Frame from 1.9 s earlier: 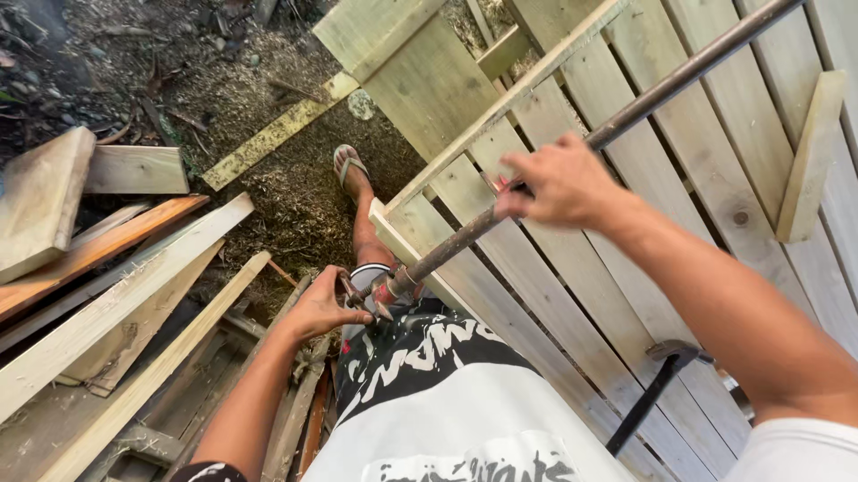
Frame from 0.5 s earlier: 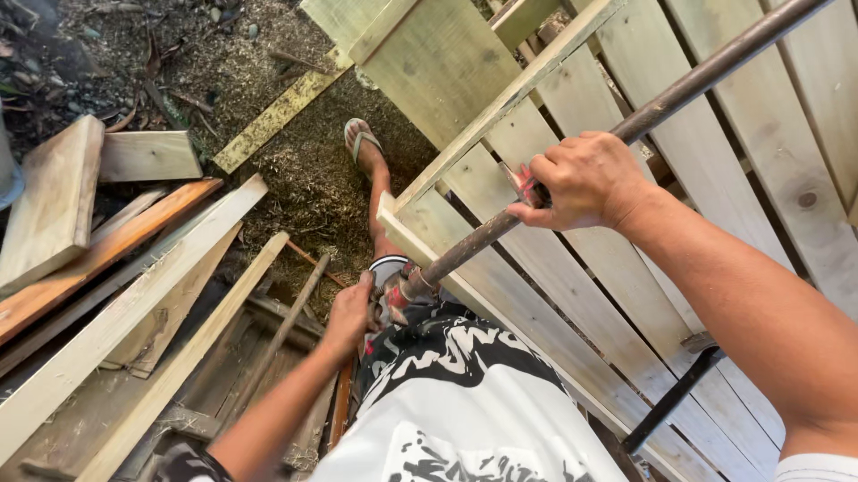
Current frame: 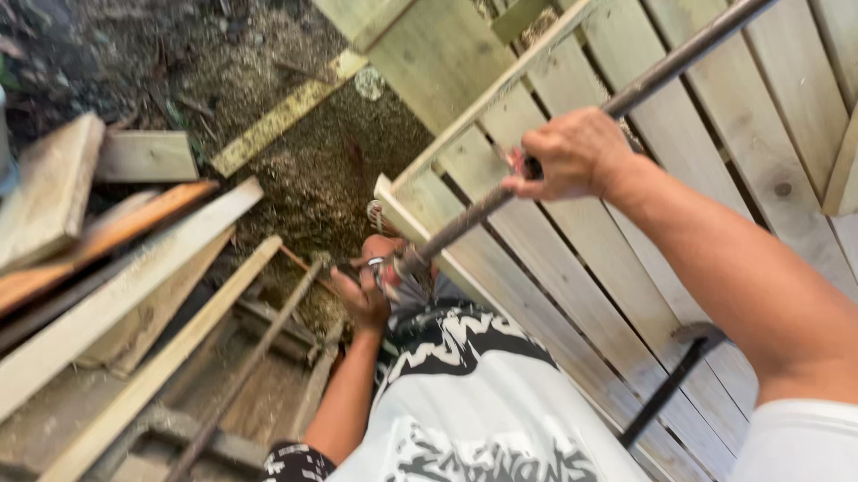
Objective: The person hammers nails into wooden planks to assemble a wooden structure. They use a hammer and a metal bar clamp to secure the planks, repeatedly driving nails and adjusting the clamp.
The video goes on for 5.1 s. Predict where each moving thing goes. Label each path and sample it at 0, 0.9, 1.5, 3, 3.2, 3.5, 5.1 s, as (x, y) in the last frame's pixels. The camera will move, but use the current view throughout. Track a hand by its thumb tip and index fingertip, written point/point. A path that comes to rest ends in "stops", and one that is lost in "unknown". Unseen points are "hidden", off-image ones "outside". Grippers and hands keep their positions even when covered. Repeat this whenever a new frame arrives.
metal pipe bar clamp with red jaws: (556, 154) (535, 175) (537, 174) (525, 279) stops
black-handled claw hammer: (677, 375) (677, 375) (677, 375) (687, 367) (687, 381) (696, 413) (703, 403)
left hand: (362, 268)/(358, 262) (380, 270)/(366, 322) (369, 274)/(378, 297) (499, 289)/(506, 275) (793, 430)/(808, 429) outside outside
right hand: (508, 184)/(538, 158) (502, 193)/(531, 170) (494, 199)/(534, 178) (648, 358)/(681, 363) (637, 357)/(659, 349) (631, 379)/(633, 366) (626, 379)/(625, 362)

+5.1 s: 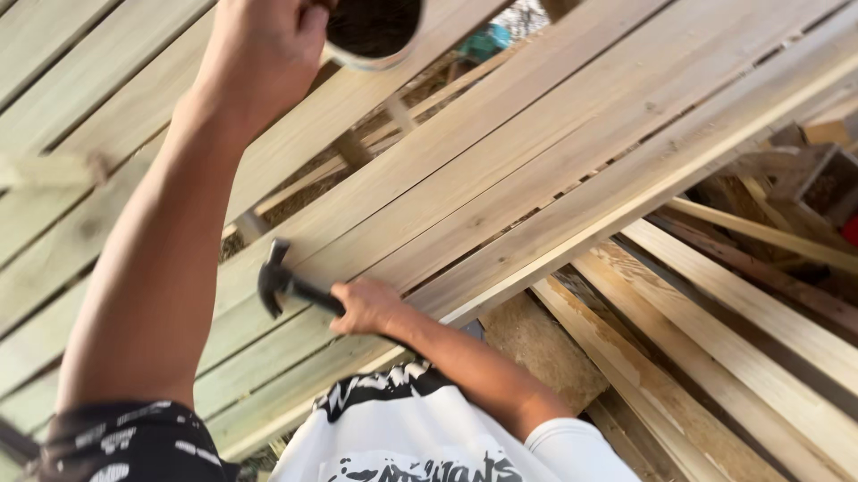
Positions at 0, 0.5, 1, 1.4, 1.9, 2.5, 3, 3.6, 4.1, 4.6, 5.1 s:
black-handled claw hammer: (311, 293) (330, 250) (337, 381) (318, 409) (262, 429) (239, 429) (261, 406) (243, 410) (241, 404) (242, 400) (223, 410)
small metal nail: hidden (153, 455) (209, 395) (216, 388) (225, 381) (229, 374) (234, 370) hidden hidden hidden hidden
left hand: (288, 52)/(295, 41) (163, 450)/(157, 441) (211, 389)/(207, 385) (215, 386)/(213, 380) (226, 381)/(226, 376) (232, 377)/(230, 370) (235, 373)/(238, 367) (216, 381)/(212, 383) (215, 379)/(215, 384) (215, 377)/(208, 382) (212, 381)/(205, 389)
right hand: (333, 326)/(338, 302) (359, 267)/(369, 249) (341, 406)/(343, 404) (324, 432)/(332, 432) (272, 447)/(281, 436) (254, 440)/(257, 414) (278, 417)/(285, 401) (259, 415)/(269, 398) (261, 408)/(275, 392) (266, 404)/(280, 393) (255, 410)/(264, 397)

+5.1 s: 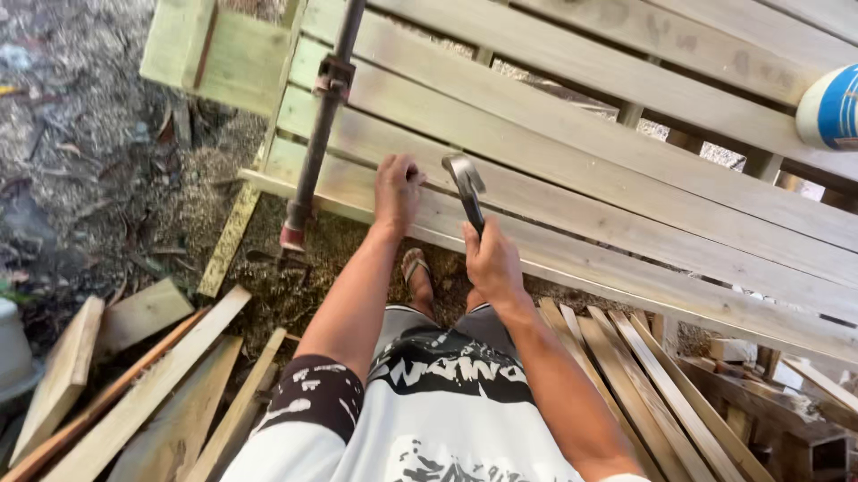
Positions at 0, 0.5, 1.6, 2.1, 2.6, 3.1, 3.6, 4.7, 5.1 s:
black-handled claw hammer: (471, 204) (498, 219) (675, 284) (663, 296) (666, 305) (672, 304) (673, 301) (666, 293) (686, 276)
left hand: (418, 173)/(413, 172) (419, 172)/(415, 173) (647, 124)/(647, 120) (828, 100)/(824, 100) (786, 110)/(780, 103) (809, 105)/(802, 89) (832, 117)/(822, 120) outside (466, 191)/(466, 185)
right hand: (468, 229)/(479, 228) (481, 232)/(486, 219) (662, 295)/(669, 304) (660, 304)/(667, 313) (660, 315)/(677, 316) (667, 313)/(683, 317) (667, 309)/(682, 319) (655, 304)/(658, 313) (663, 291)/(657, 297)

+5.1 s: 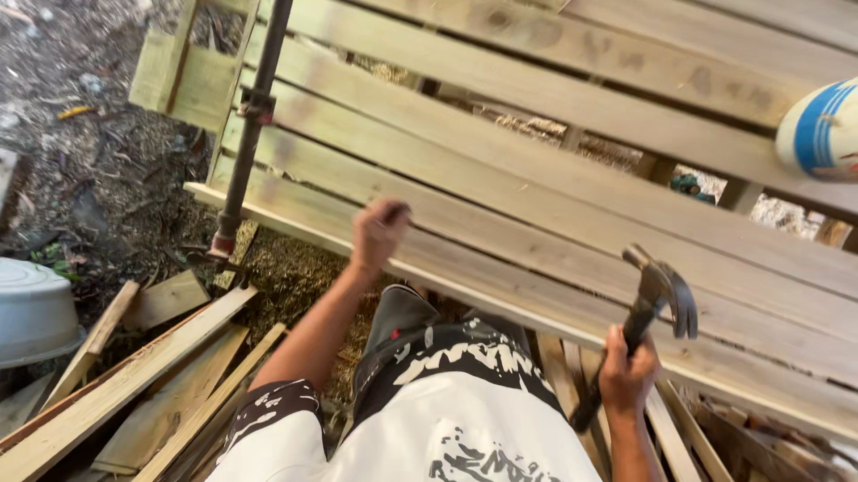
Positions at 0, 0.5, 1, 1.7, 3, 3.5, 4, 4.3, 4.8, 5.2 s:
metal pipe bar clamp with red jaws: (252, 127) (252, 127) (252, 127) (252, 127) (252, 127) (252, 127) (252, 127) (252, 127) (252, 127) (223, 117)
black-handled claw hammer: (641, 316) (455, 270) (418, 232) (403, 219) (394, 210) (407, 196) (402, 211) (501, 232) (566, 245) (566, 245)
small metal nail: (399, 212) (389, 178) (393, 180) (396, 179) hidden hidden hidden hidden hidden hidden
left hand: (410, 211)/(411, 205) (392, 179)/(392, 173) (393, 181)/(394, 177) (396, 183)/(399, 179) (379, 183)/(374, 183) (375, 183)/(369, 183) (374, 177)/(370, 177) (346, 217)/(343, 215) (227, 320)/(200, 290) (249, 283)/(278, 280)
right hand: (613, 331)/(610, 336) (452, 291)/(455, 303) (413, 258)/(419, 262) (409, 240)/(423, 238) (405, 229)/(419, 228) (416, 230)/(431, 230) (412, 227)/(435, 230) (506, 252)/(523, 254) (479, 174)/(485, 170) (248, 193)/(246, 189)

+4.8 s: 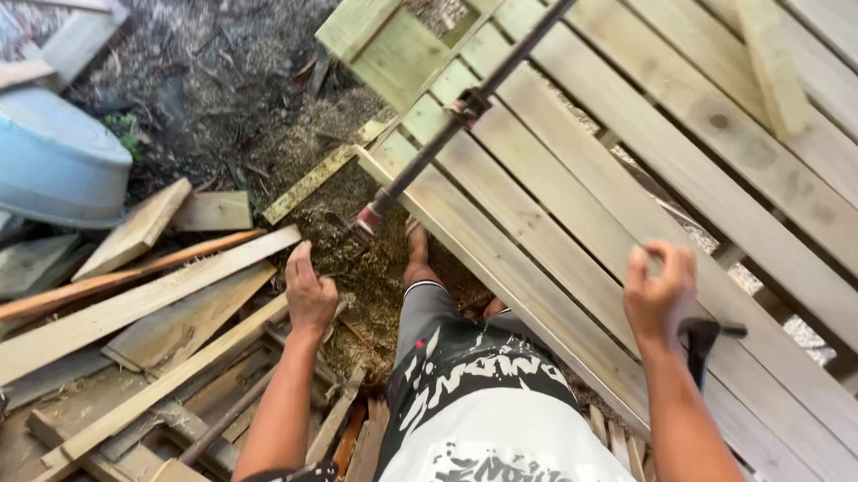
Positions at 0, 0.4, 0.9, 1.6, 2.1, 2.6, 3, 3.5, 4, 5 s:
metal pipe bar clamp with red jaws: (460, 118) (426, 97) (449, 110) (463, 87) (471, 95) (466, 86) (472, 64) (477, 60) (453, 64) (458, 43)
left hand: (317, 280)/(305, 243) (349, 252)/(372, 258) (354, 234)/(376, 262) (363, 247)/(366, 250) (352, 229)/(365, 283) (384, 283)/(374, 309) (368, 277)/(373, 287) (377, 260)/(380, 270) (328, 230)/(331, 239) (337, 232)/(336, 266)
right hand: (637, 257)/(645, 256) (425, 188)/(428, 184) (463, 115)/(476, 102) (469, 101)/(480, 119) (457, 104)/(469, 120) (451, 103)/(464, 118) (452, 102)/(466, 118) (457, 92)/(471, 111) stops

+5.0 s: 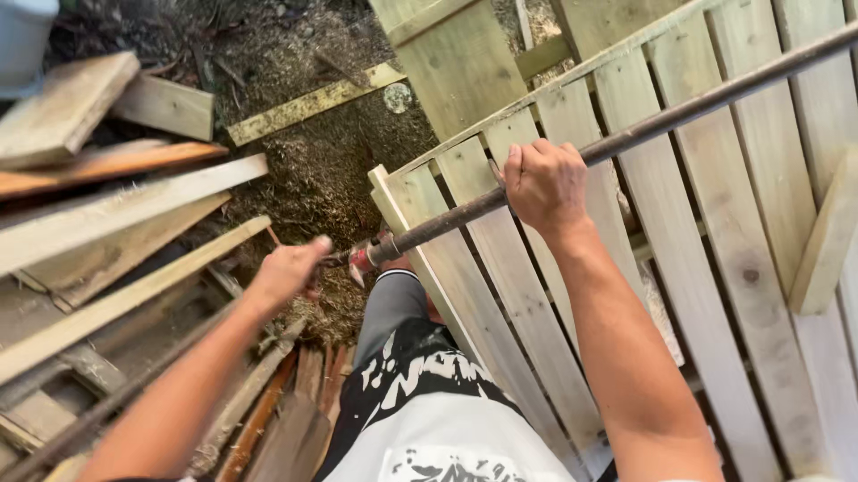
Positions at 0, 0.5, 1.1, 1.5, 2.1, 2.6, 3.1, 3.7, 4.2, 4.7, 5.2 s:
metal pipe bar clamp with red jaws: (556, 171) (547, 196) (547, 190) (545, 189) (520, 196) (535, 216) (552, 210) (530, 194) (514, 187) (490, 193) (487, 193)
left hand: (323, 239)/(312, 269) (345, 265)/(344, 293) (327, 253)/(329, 268) (337, 247)/(341, 267) (306, 229)/(347, 265) (351, 290)/(336, 323) (354, 259)/(352, 299) (309, 228)/(327, 238) (312, 220)/(328, 222) (333, 283)/(313, 229) (333, 285)/(305, 241)
right hand: (513, 147)/(519, 169) (508, 162)/(517, 184) (512, 159)/(521, 181) (519, 156)/(524, 182) (517, 154)/(521, 180) (509, 167)/(518, 191) (511, 164)/(519, 188) (509, 151)/(517, 179) (515, 130)/(523, 161) (506, 136)/(513, 163) (498, 142)/(506, 168)

